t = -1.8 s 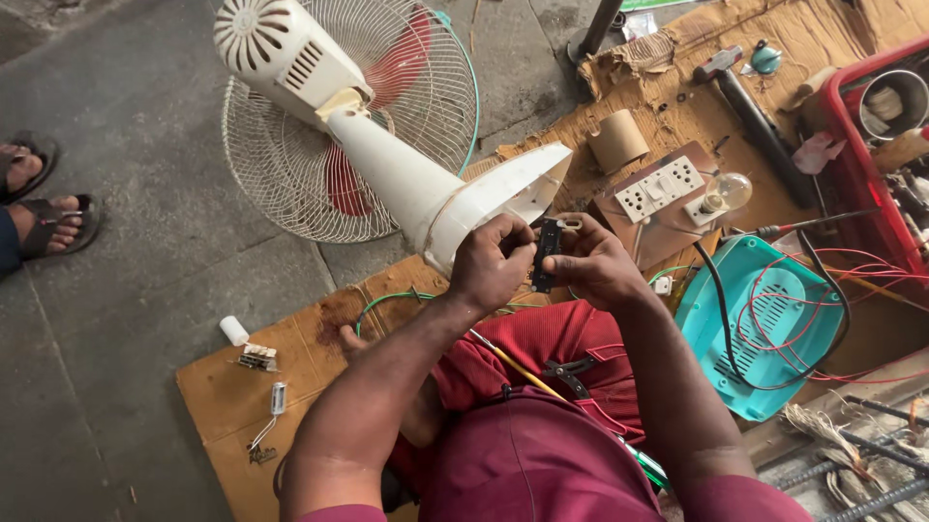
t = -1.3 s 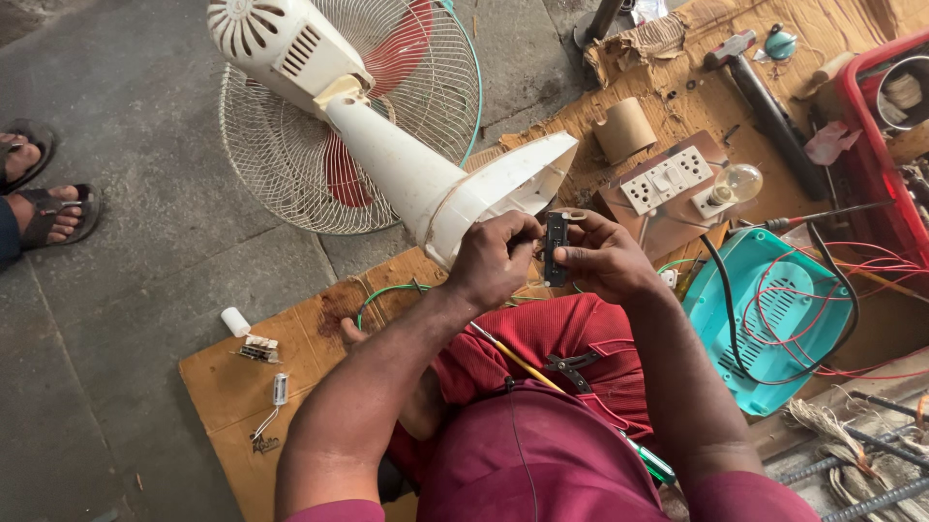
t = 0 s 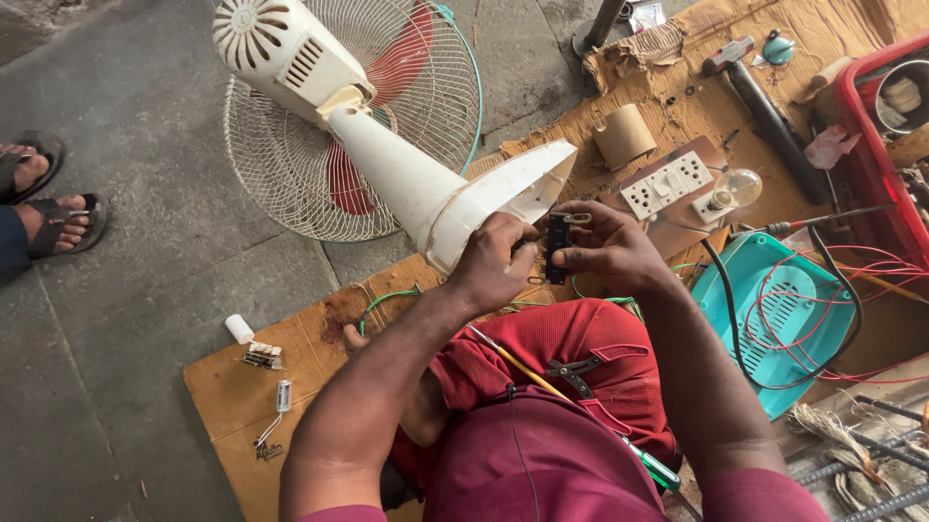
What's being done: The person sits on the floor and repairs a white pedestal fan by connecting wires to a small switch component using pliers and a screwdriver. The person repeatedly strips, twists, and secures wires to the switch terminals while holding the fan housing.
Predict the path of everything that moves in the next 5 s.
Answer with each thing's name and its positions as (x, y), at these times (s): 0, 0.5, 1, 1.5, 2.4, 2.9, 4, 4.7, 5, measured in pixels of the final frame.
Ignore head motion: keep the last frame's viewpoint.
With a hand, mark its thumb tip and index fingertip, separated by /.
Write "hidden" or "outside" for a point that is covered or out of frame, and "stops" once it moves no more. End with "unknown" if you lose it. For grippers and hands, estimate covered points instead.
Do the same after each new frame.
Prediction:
black switch with white push buttons: (557, 248) (554, 235) (554, 241) (552, 245) (551, 233) (554, 233) (547, 249) (536, 243) (537, 247)
thin dark fan wire: (539, 241) (529, 239) (529, 238) hidden hidden (534, 238) (527, 256) (522, 252) (520, 250)
left hand: (530, 247)/(534, 238) (528, 246)/(530, 241) (526, 242)/(530, 246) (531, 242)/(533, 246) (533, 226)/(530, 239) (535, 248)/(537, 245) (528, 263)/(529, 255) stops
right hand: (562, 256)/(554, 213) (555, 258)/(540, 215) (573, 246)/(561, 208) (578, 218)/(555, 238) (549, 265)/(549, 208) (565, 244)/(553, 216) (562, 235)/(540, 218) (554, 254)/(541, 212) (554, 252)/(541, 214)

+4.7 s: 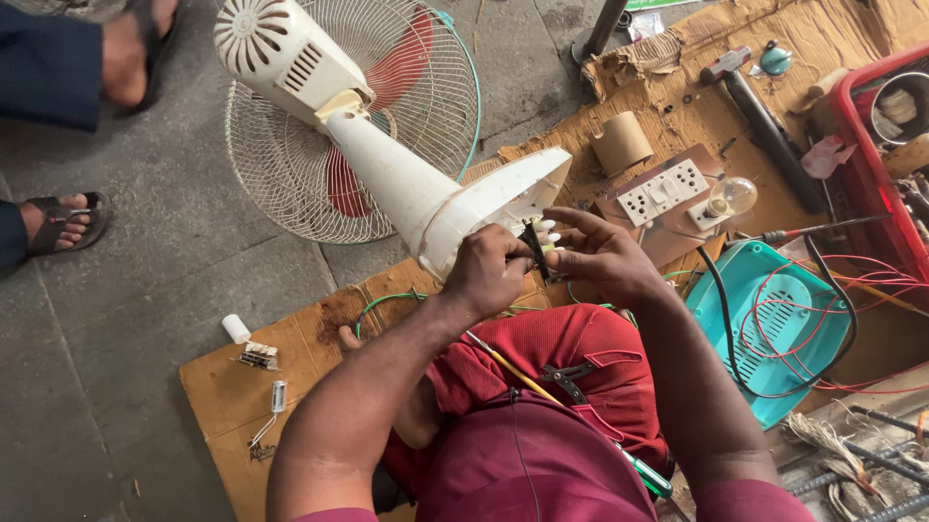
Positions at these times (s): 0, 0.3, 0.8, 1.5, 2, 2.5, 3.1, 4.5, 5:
black switch with white push buttons: (539, 245) (539, 249) (542, 246) (549, 241) (547, 264) (550, 242) (544, 250) (544, 253) (539, 247)
left hand: (526, 264)/(531, 259) (527, 263)/(526, 260) (537, 258)/(518, 240) (530, 250)/(516, 233) (525, 251)/(513, 243) (526, 255)/(525, 254) (523, 260)/(523, 257) (526, 256)/(516, 263) (524, 249)/(515, 259)
right hand: (556, 255)/(544, 214) (556, 254)/(544, 216) (557, 256)/(547, 214) (558, 266)/(553, 209) (554, 283)/(548, 241) (567, 254)/(558, 214) (562, 238)/(550, 219) (555, 229)/(543, 231) (553, 227)/(543, 221)

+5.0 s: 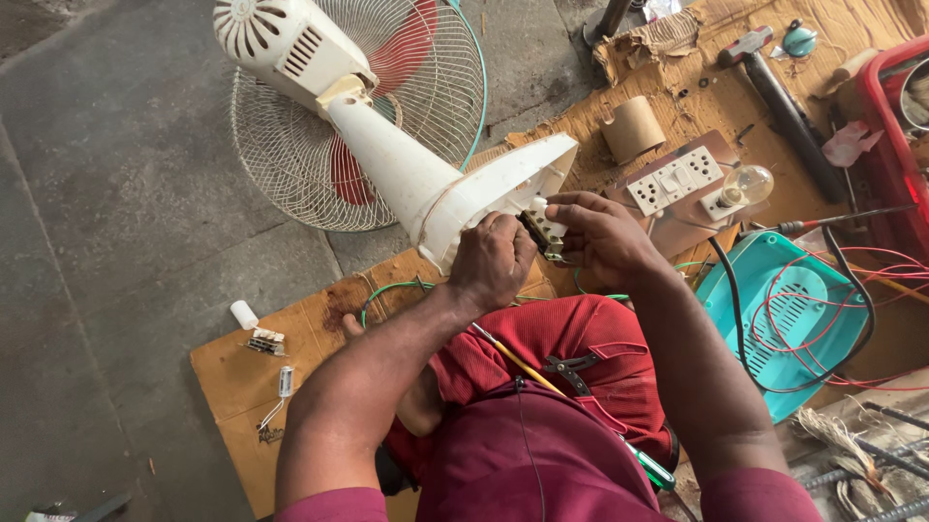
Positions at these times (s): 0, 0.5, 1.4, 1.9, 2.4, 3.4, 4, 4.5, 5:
black switch with white push buttons: (541, 231) (560, 231) (556, 230) (557, 224) (560, 235) (529, 260) (526, 238) stops
red-handled wire stripper pliers: (578, 377) (578, 377) (578, 377) (578, 377) (578, 377) (578, 377) (578, 377) (589, 367) (635, 322)
left hand: (527, 233)/(517, 242) (521, 235)/(524, 226) (508, 236)/(511, 220) (519, 227)/(508, 221) (514, 237)/(516, 214) (511, 234)/(522, 231) (511, 208)/(514, 200) (511, 221)/(521, 208) (522, 210)/(526, 203)
right hand: (556, 210)/(546, 203) (581, 216)/(568, 209) (575, 233)/(574, 203) (573, 232)/(576, 196) (574, 242)/(576, 208) (551, 245)/(549, 215) (563, 215)/(561, 197) (605, 340)/(618, 322) (650, 339)/(650, 331)

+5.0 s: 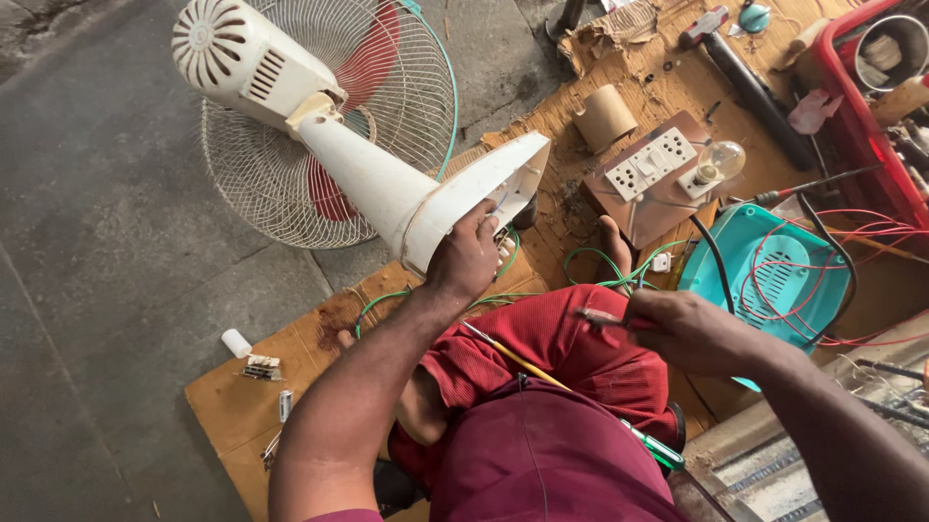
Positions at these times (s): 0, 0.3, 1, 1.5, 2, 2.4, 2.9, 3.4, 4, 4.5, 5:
red-handled wire stripper pliers: (617, 320) (607, 317) (559, 262) (527, 248) (524, 251) stops
left hand: (497, 220)/(500, 213) (499, 217)/(503, 227) (508, 225)/(513, 223) (507, 226)/(513, 223) (506, 230)/(509, 229) (505, 233)/(508, 231) (507, 231)/(509, 231) (507, 234)/(510, 225) stops
right hand: (633, 336)/(633, 329) (630, 335)/(620, 312) (551, 293)/(555, 249) (515, 283)/(534, 228) (528, 282)/(536, 230) (534, 280)/(534, 235) (530, 277)/(531, 239) (528, 289)/(513, 242) (530, 291)/(515, 250) (530, 289)/(517, 245) (521, 288)/(507, 252)

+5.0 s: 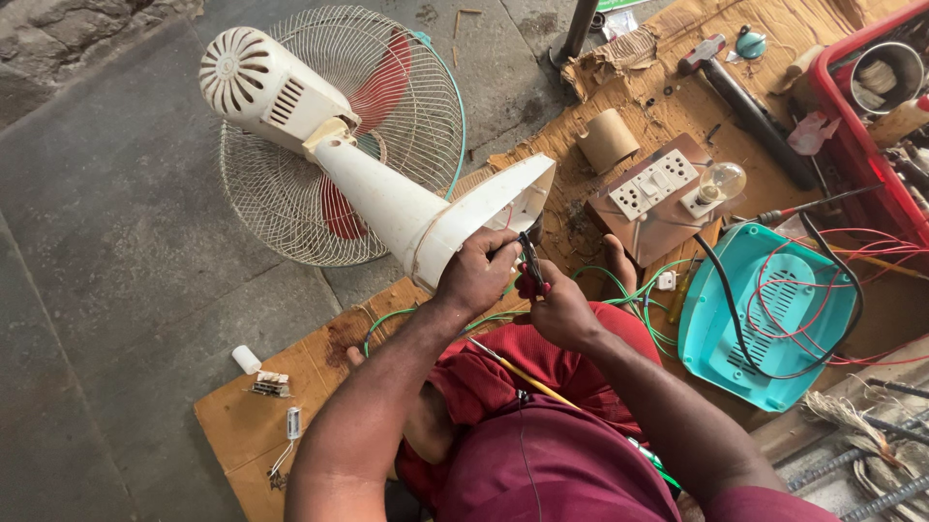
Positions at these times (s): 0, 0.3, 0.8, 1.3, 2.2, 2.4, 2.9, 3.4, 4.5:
red-handled wire stripper pliers: (531, 271) (525, 280) (532, 279) (580, 366) (591, 379) stops
thin dark fan wire: (520, 241) (523, 241) (528, 242) (533, 242) (532, 250) (536, 252) (526, 251) stops
left hand: (516, 246)/(519, 241) (514, 243)/(520, 240) (514, 244)/(520, 244) (528, 249)/(529, 249) (528, 261)/(532, 255) (533, 262)/(537, 257) (525, 258)/(525, 261) stops
right hand: (530, 305)/(516, 270) (522, 322)/(501, 290) (535, 319)/(511, 284) (595, 335)/(601, 296) (552, 250)/(544, 257) (551, 241)/(543, 262) (541, 253)/(528, 251) stops

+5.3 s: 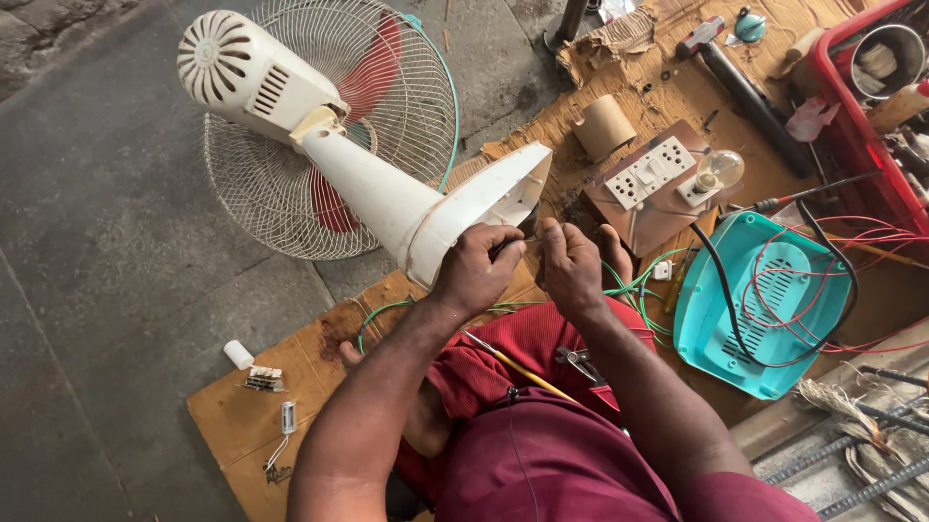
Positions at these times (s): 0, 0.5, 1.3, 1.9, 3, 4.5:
right hand: (550, 223)/(537, 241) (541, 234)/(533, 244) (576, 207)/(564, 244) (596, 202)/(582, 231) (534, 266)/(527, 235) (541, 248)/(528, 218)

